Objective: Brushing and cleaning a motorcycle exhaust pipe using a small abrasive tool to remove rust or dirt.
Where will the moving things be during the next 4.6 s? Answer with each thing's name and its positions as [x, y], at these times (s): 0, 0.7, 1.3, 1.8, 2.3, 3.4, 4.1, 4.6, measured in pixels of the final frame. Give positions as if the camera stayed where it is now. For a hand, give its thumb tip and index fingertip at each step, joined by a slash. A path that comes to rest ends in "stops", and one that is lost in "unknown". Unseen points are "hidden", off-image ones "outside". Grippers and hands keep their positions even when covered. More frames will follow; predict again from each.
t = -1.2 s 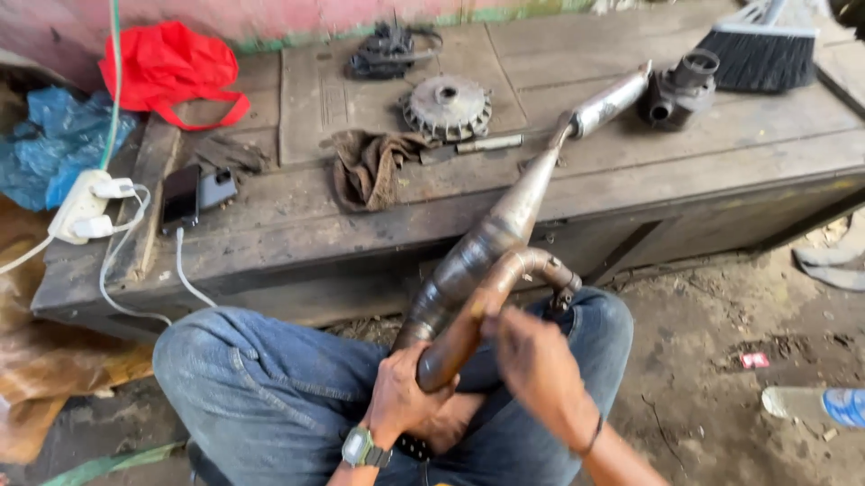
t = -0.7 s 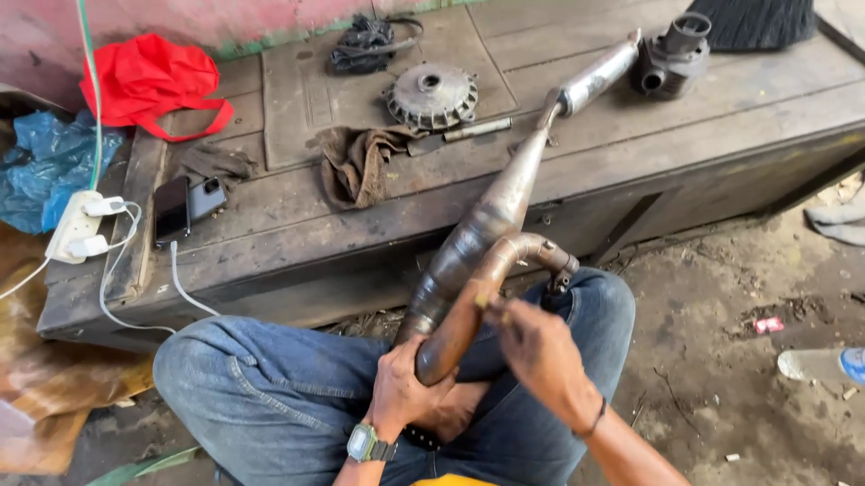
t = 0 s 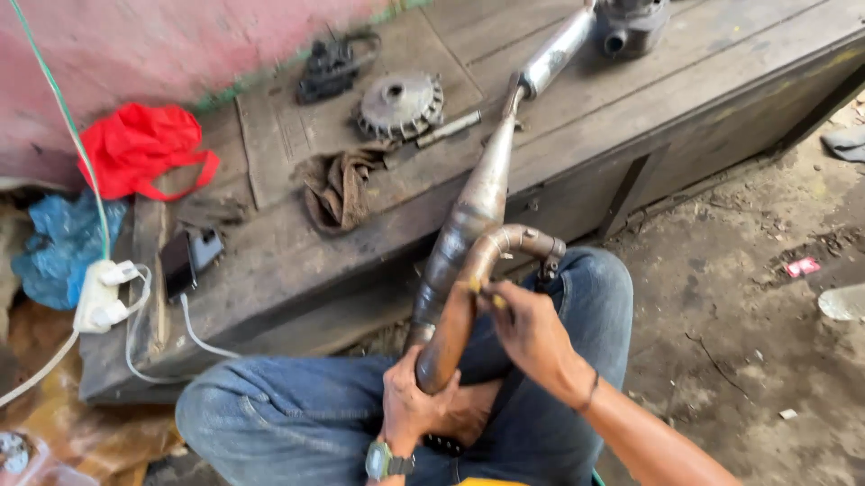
small yellow-handled brush: [503, 302] [491, 337] [522, 270] [523, 272] [522, 276] [519, 300] [521, 293] [506, 285]
left hand: [459, 372]/[430, 347] [465, 370]/[435, 351] [461, 373]/[429, 351] [464, 372]/[429, 346] [484, 312]/[451, 281] [486, 317]/[458, 288] [479, 320]/[457, 297] [477, 326]/[454, 299]
right hand: [485, 301]/[482, 295] [476, 343]/[471, 332] [507, 269]/[497, 264] [507, 274]/[498, 273] [516, 276]/[508, 266] [497, 294]/[512, 306] [495, 290]/[498, 294] [488, 282]/[491, 289]

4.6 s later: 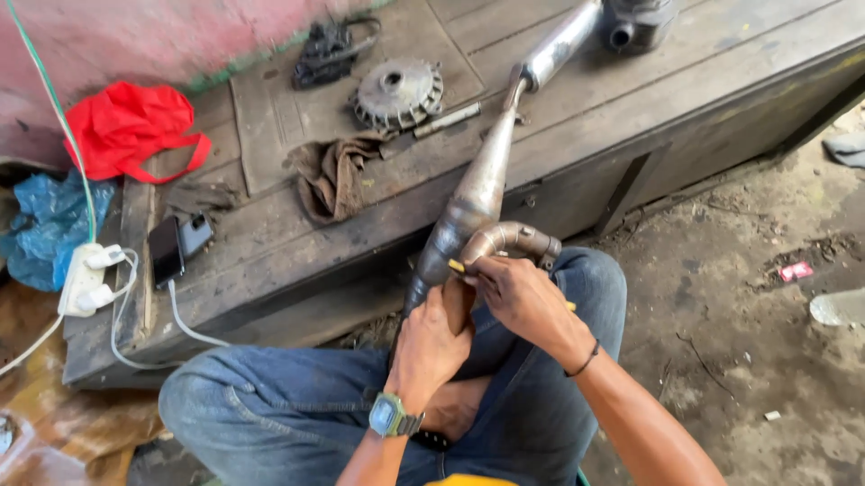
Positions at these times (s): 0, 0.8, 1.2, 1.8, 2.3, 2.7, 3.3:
small yellow-handled brush: [497, 283] [517, 285] [510, 287] [513, 294] [507, 301] [520, 291] [521, 285]
right hand: [479, 280]/[482, 287] [490, 284]/[495, 294] [484, 286]/[493, 296] [488, 290]/[503, 305] [487, 301]/[485, 304] [498, 281]/[500, 287] [505, 272]/[502, 282]

